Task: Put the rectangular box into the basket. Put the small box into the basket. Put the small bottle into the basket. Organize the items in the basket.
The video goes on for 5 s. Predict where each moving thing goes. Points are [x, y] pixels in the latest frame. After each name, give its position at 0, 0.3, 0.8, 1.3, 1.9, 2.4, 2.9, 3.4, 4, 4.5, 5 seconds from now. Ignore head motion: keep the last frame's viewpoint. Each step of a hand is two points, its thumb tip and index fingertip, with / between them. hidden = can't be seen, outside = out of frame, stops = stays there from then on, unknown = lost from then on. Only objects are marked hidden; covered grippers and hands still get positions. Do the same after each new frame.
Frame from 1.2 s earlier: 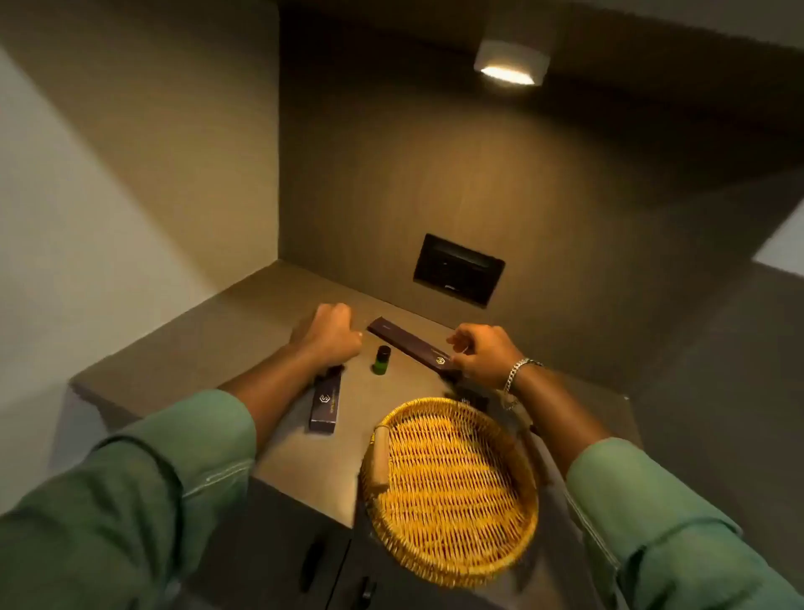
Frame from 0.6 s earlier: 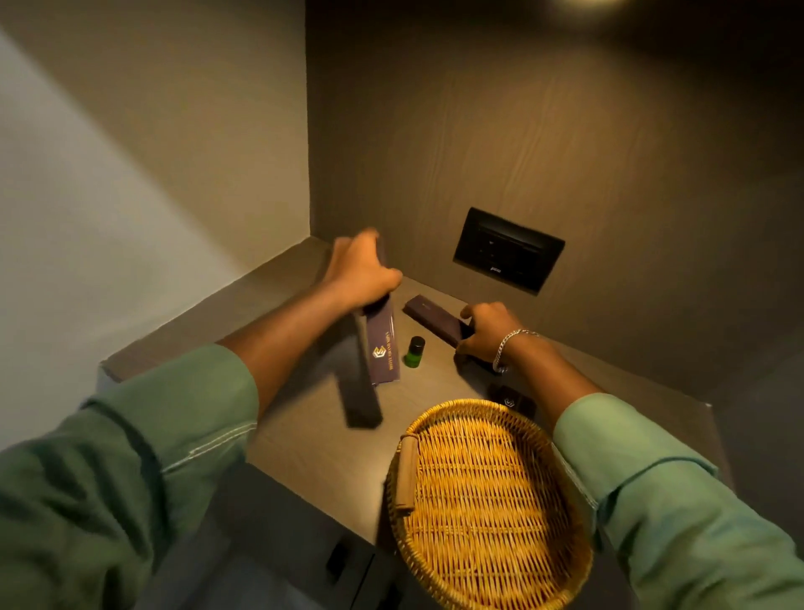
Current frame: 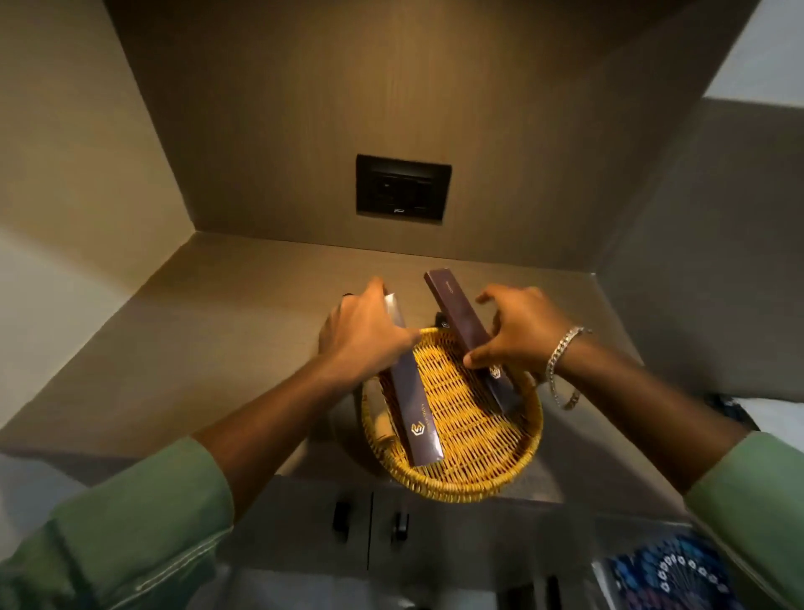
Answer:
long dark purple box: [471, 337] [477, 367] [489, 370] stops
small dark purple box: hidden hidden hidden hidden [484, 258] [466, 332] [449, 401] [447, 391] stops
small dark purple box: hidden [534, 321] [534, 321] [533, 316] [567, 305] [476, 434] [469, 435] [478, 440] stops
small green bottle with black cap: [347, 309] [347, 309] [347, 309] [347, 309] [347, 309] [347, 309] [347, 309] [347, 309] [359, 290] [431, 358] [432, 358]
left hand: [422, 331]/[391, 295] [413, 341]/[372, 310] [491, 298]/[464, 280] [479, 323]/[453, 295] [516, 256]/[492, 213] [468, 396]/[463, 354] [466, 396]/[455, 370] [413, 419]/[396, 401] [400, 432]/[383, 397] [397, 428]/[383, 394] [386, 420]/[373, 383]
right hand: [463, 364]/[475, 302] [461, 394]/[473, 338] [542, 305]/[539, 283] [533, 337]/[527, 298] [555, 325]/[563, 275] [460, 457]/[476, 420] [458, 455]/[468, 437] [417, 321]/[414, 311] [365, 291]/[348, 283] [435, 362]/[414, 349] [502, 344]/[499, 326]

